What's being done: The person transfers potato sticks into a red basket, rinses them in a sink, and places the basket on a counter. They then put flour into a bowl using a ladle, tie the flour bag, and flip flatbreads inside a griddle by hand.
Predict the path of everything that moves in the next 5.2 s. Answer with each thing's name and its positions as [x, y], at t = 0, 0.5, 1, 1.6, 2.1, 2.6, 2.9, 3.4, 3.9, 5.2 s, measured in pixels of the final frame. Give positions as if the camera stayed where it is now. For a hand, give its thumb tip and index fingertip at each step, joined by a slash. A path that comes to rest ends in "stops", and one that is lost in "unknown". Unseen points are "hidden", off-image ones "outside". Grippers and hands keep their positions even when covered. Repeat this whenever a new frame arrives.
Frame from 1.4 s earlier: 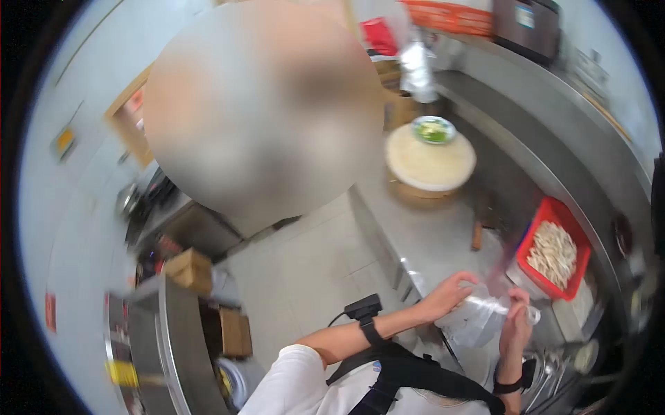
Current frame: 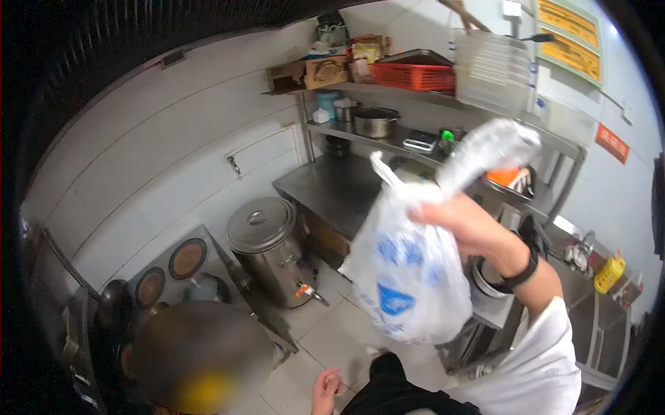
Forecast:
white plastic flour bag: [407, 265] [331, 91] [304, 41] hidden hidden hidden hidden hidden hidden hidden

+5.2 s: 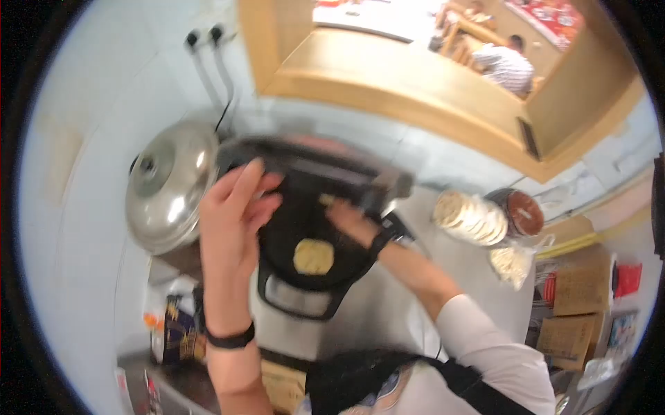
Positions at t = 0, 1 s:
black electric griddle lid: [312, 161] [330, 164]
small round flatbread: [328, 200] [327, 217]
right hand: [325, 208]/[330, 195] [324, 208]/[323, 182]

